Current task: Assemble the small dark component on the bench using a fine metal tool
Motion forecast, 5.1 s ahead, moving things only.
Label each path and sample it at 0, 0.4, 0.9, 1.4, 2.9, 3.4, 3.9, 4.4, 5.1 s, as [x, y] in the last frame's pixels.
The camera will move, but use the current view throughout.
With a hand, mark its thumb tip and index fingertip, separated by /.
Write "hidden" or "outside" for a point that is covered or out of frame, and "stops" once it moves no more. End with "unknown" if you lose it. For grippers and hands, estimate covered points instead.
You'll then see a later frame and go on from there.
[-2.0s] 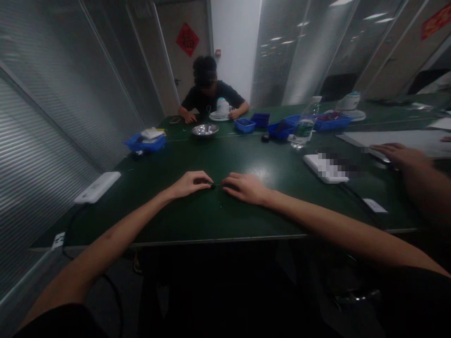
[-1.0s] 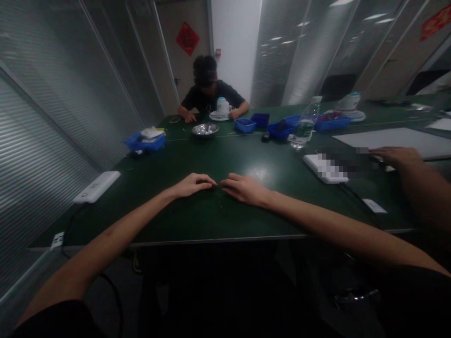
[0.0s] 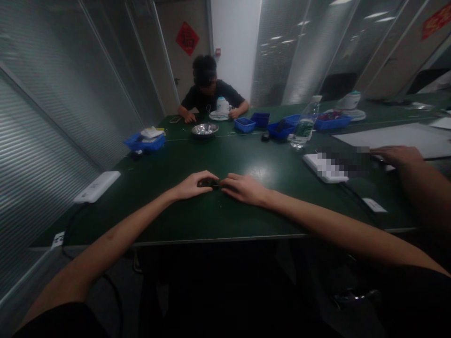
small dark component: [214, 184] [214, 185] [161, 166] [153, 167] [153, 167] [153, 167] [167, 171] [212, 188] [215, 189]
left hand: [212, 190]/[218, 181] [211, 187]/[218, 184] [162, 169]/[163, 165] [147, 169]/[143, 170] [156, 168]/[152, 165] [154, 168]/[153, 165] [171, 171]/[169, 168] [209, 190]/[211, 186] [213, 191]/[215, 189]

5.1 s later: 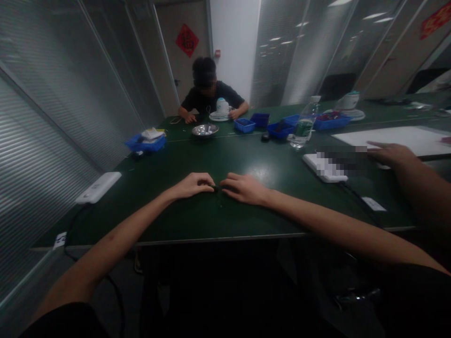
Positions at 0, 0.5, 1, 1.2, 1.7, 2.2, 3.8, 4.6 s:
small dark component: [216, 189] [217, 188] [218, 188] [218, 188] [216, 187] [215, 187] [146, 167] [146, 167]
fine metal tool: [219, 185] hidden hidden hidden hidden [221, 184] hidden [227, 179]
left hand: [213, 191]/[215, 189] [216, 195]/[219, 188] [215, 194]/[217, 190] [215, 194]/[216, 190] [214, 193]/[215, 189] [214, 191]/[214, 188] [140, 169]/[137, 165] [144, 165]/[140, 163]
right hand: [226, 192]/[220, 187] [226, 189]/[222, 184] [226, 192]/[221, 186] [226, 191]/[222, 186] [229, 189]/[225, 184] [227, 190]/[223, 186] [230, 183]/[229, 180] [231, 184]/[229, 181]

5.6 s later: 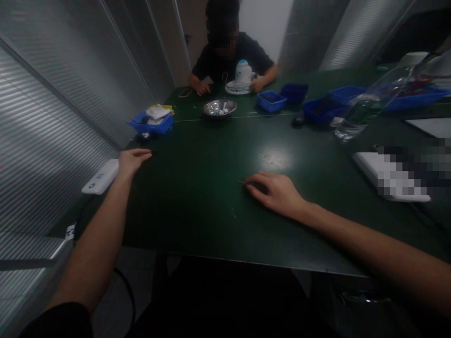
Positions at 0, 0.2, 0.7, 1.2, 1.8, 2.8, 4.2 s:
small dark component: [150, 156] [152, 155] [156, 153] [158, 154] [230, 190] [233, 192] [231, 189]
left hand: [152, 156]/[149, 151] [153, 156]/[149, 151] [156, 152]/[155, 151] [161, 153]/[161, 152] [227, 192]/[230, 187] [231, 195]/[236, 191] [227, 191]/[235, 187]
right hand: [251, 189]/[247, 184] [251, 188]/[247, 184] [250, 187]/[247, 183] [249, 187]/[246, 182] [246, 196]/[240, 187] [243, 200]/[236, 193] [243, 196]/[238, 188]

